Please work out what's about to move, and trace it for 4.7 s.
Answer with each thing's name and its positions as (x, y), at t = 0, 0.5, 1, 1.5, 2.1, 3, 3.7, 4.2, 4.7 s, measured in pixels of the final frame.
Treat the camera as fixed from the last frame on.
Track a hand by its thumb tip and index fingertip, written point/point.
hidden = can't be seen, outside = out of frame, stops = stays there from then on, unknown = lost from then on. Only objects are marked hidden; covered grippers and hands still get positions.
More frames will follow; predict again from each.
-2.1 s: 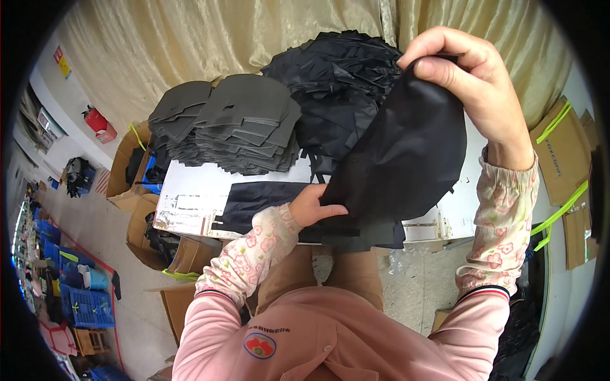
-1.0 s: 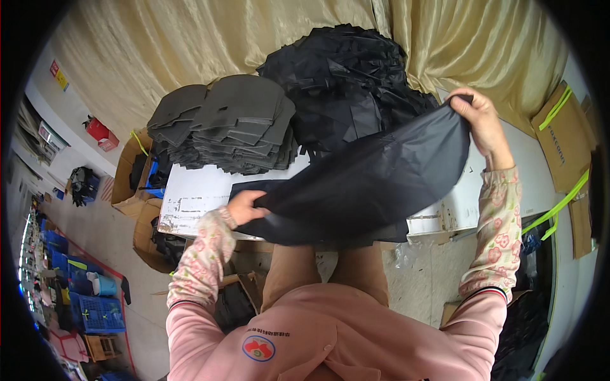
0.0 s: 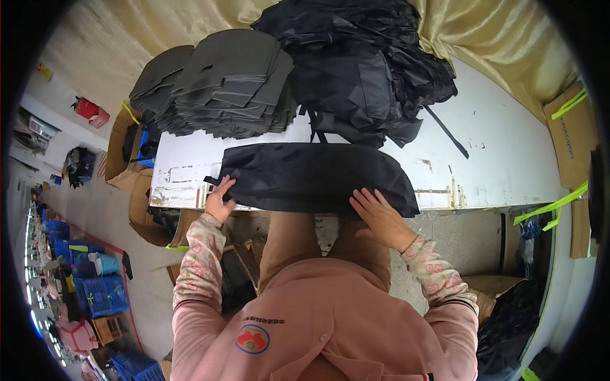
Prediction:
black fabric panel: (311, 177) (289, 166) (298, 172) (294, 189) (298, 176) stops
gray foam pad: (232, 55) (232, 55) (231, 54) (311, 144) (332, 163) (367, 183) (349, 178) (348, 181) (354, 171)
left hand: (231, 201)/(234, 182) (306, 226)/(313, 208) (213, 95)/(209, 71) (274, 177)/(277, 147) (273, 188)/(303, 165) (224, 194)/(223, 192) (349, 201)/(357, 194) (351, 204)/(356, 196) (359, 236)/(367, 210)
right hand: (364, 232)/(357, 199) (309, 188)/(298, 175) (309, 195)/(304, 193) (308, 180)/(309, 178) (360, 200)/(345, 167) (400, 199)/(402, 191) (398, 196)/(402, 187) (396, 197)/(403, 185) (402, 187)/(409, 180)

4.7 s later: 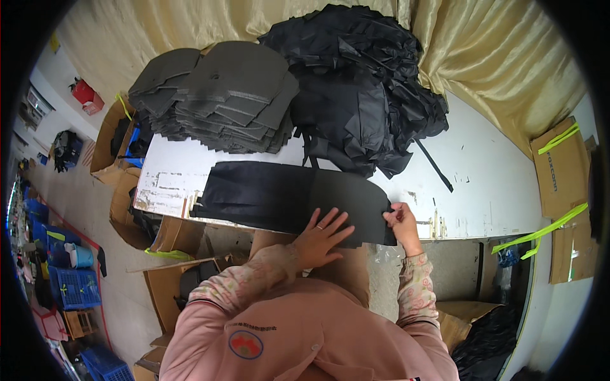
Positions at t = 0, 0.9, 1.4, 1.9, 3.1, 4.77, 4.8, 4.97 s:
gray foam pad: (350, 204) (360, 234) (360, 234) (360, 234) (360, 234) hidden hidden hidden
black fabric panel: (341, 116) (346, 112) (337, 129) (329, 154) (324, 187) (301, 200) (301, 199) (295, 198)
left hand: (341, 260)/(352, 236) (328, 255)/(345, 225) (323, 169)/(330, 165) (320, 190)/(320, 184) (334, 213)/(335, 200) (203, 209)/(209, 201) (202, 209)/(208, 201) (186, 203)/(193, 196)
right hand: (386, 215)/(393, 209) (373, 141)/(377, 138) (340, 179)/(343, 177) (356, 172)/(355, 158) (350, 213)/(339, 183) (350, 257)/(345, 227) (348, 259)/(343, 229) (346, 261)/(340, 229)

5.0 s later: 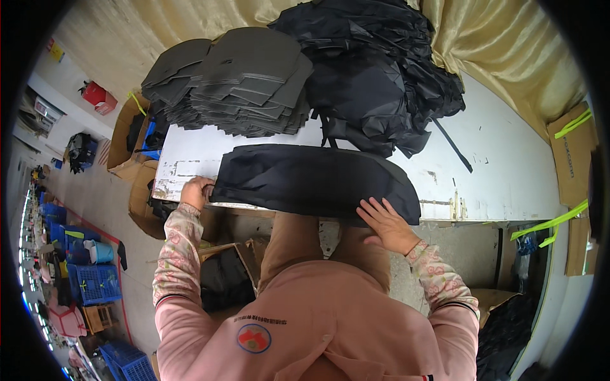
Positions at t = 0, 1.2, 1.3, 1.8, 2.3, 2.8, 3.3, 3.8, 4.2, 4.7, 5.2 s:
black fabric panel: (315, 181) (310, 179) (311, 180) (308, 188) (300, 179) stops
gray foam pad: (250, 53) (251, 54) (246, 43) (329, 138) (346, 164) (347, 179) (366, 189) (364, 188) (364, 189) (373, 186) (370, 188)
left hand: (206, 190)/(212, 183) (216, 85)/(220, 66) (203, 74)/(209, 57) (290, 177)/(287, 148) (288, 185)/(317, 165) (227, 175)/(222, 163) (204, 184)/(199, 183) (345, 210)/(354, 208) (354, 208)/(358, 201) (359, 233)/(368, 239) (354, 241)/(368, 209)
right hand: (367, 243)/(361, 210) (321, 199)/(317, 198) (324, 196)/(322, 195) (319, 185)/(322, 185) (352, 211)/(341, 172) (381, 195)/(381, 188) (396, 201)/(399, 195) (400, 198)/(399, 193) (396, 202)/(402, 192) (402, 197)/(410, 190) (384, 150)/(381, 139)

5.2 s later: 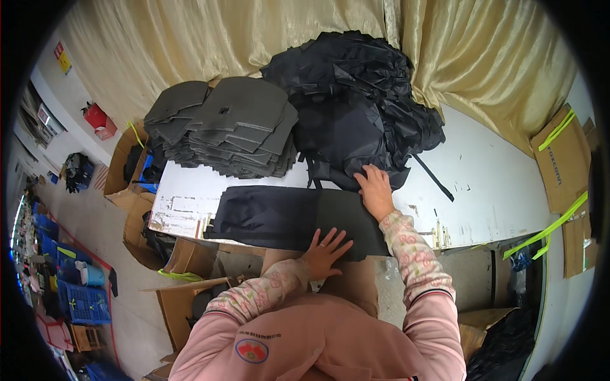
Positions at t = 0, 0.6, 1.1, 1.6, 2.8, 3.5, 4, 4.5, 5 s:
gray foam pad: (351, 223) (352, 243) (352, 243) (352, 243) (352, 243) hidden hidden hidden hidden
black fabric panel: (345, 138) (350, 102) (386, 125) (355, 185) (325, 188) (307, 220) (295, 222) (282, 224) (282, 224)
left hand: (339, 274)/(352, 244) (338, 192)/(322, 160) (359, 206)/(362, 189) (267, 203)/(258, 197) (235, 207)/(232, 202) (225, 229)/(228, 224) (204, 218)/(210, 214) (275, 226)/(284, 198) (228, 145)/(224, 112)
right hand: (364, 187)/(361, 177) (400, 69)/(399, 66) (435, 36)/(430, 34) (493, 110)/(489, 109) (452, 125)/(448, 119) (396, 247)/(401, 240) (342, 275)/(341, 242) (305, 235)/(304, 197) (307, 239)/(298, 218)

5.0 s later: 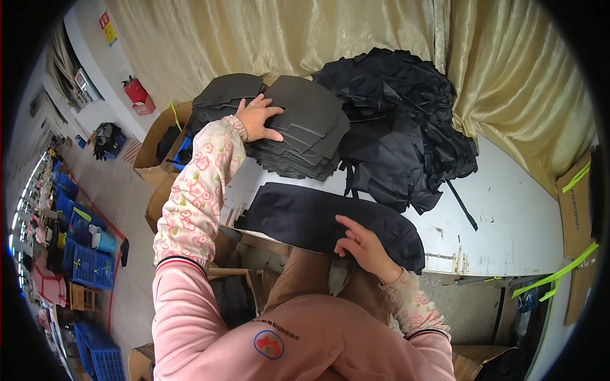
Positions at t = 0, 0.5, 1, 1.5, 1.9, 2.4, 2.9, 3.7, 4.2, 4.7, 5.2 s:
gray foam pad: (300, 103) (302, 106) (299, 112) (359, 186) (370, 210) (370, 198) (380, 236) (376, 236) (379, 236) (379, 235) (383, 234)
left hand: (280, 140)/(280, 109) (280, 138)/(281, 123) (250, 134)/(267, 110) (316, 206)/(327, 193) (325, 225)/(336, 206) (316, 225)/(337, 200) (220, 196)/(217, 191) (369, 253)/(376, 251) (371, 259)/(374, 253) (369, 258)/(374, 257) (363, 283)/(380, 256)
right hand: (342, 243)/(337, 222) (343, 239)/(343, 239) (347, 233)/(345, 231) (340, 219)/(341, 211) (343, 222)/(344, 213) (392, 224)/(388, 203) (406, 246)/(407, 239) (408, 247)/(408, 239) (406, 249)/(410, 239) (407, 249)/(411, 239) (416, 219)/(422, 217)

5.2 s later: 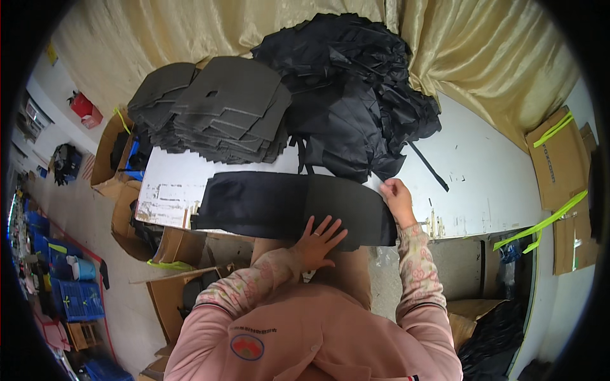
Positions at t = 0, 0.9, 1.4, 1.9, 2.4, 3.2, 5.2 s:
gray foam pad: (347, 210) (343, 242) (343, 242) (343, 242) (343, 242) (343, 242) hidden
black fabric panel: (338, 129) (324, 169) (310, 176) (311, 195) (365, 228) (355, 205) (293, 202)
left hand: (335, 263)/(347, 232) (314, 174)/(315, 161) (300, 203)/(301, 189) (301, 160)/(300, 160) (279, 188)/(333, 123) (303, 250)/(314, 241) (203, 201)/(205, 194)
right hand: (381, 187)/(387, 184) (337, 190)/(343, 183) (314, 184)/(313, 177) (321, 185)/(326, 169) (402, 233)/(395, 214) (438, 132)/(449, 119) (343, 219)/(339, 204)

